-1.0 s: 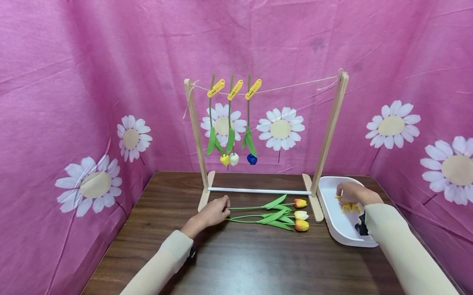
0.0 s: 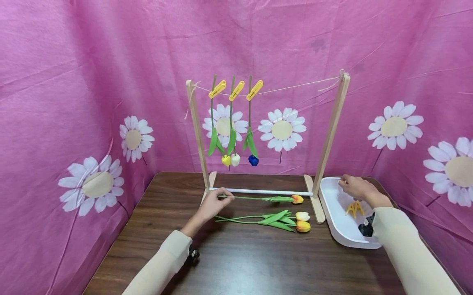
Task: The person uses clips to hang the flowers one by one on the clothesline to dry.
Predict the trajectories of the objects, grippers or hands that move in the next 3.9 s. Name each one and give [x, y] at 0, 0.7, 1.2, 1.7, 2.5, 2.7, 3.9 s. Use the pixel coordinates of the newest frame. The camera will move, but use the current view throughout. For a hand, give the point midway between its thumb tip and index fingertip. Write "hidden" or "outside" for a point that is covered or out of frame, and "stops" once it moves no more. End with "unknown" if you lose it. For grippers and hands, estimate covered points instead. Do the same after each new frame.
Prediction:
red-orange tulip: [264, 199] [256, 191] [252, 185] [251, 178] [260, 157] [264, 150] [269, 131]
yellow clothespin: [341, 182] [339, 171] [338, 159] [337, 145] [316, 128] [300, 125] [275, 85]
left hand: [238, 199] [234, 178] [244, 172] [252, 165] [267, 141] [273, 133] [278, 108]
right hand: [349, 184] [347, 172] [342, 163] [343, 145] [320, 127] [308, 122] [283, 74]

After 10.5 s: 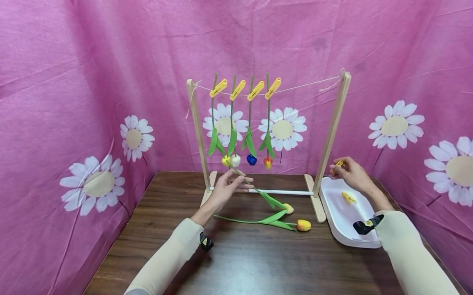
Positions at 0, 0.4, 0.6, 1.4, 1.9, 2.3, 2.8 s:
cream tulip: [259, 192] [258, 188] [260, 186] [272, 167] [284, 147] [288, 133] hidden
yellow clothespin: [340, 165] [341, 156] [344, 149] [330, 128] [311, 115] [306, 96] hidden
left hand: [250, 179] [255, 179] [259, 177] [278, 158] [293, 136] [298, 119] unknown
right hand: [340, 165] [346, 156] [348, 149] [338, 126] [318, 111] [313, 86] unknown

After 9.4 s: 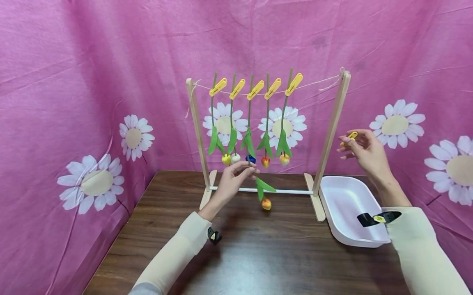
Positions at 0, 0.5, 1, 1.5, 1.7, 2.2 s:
yellow-orange tulip: [257, 179] [280, 164] [297, 143] [304, 128] [305, 126] hidden
yellow clothespin: [350, 138] [341, 122] [330, 111] [327, 97] [326, 89] hidden
left hand: [260, 169] [286, 154] [306, 132] [315, 116] [315, 114] unknown
right hand: [353, 136] [349, 117] [338, 105] [335, 89] [335, 78] unknown

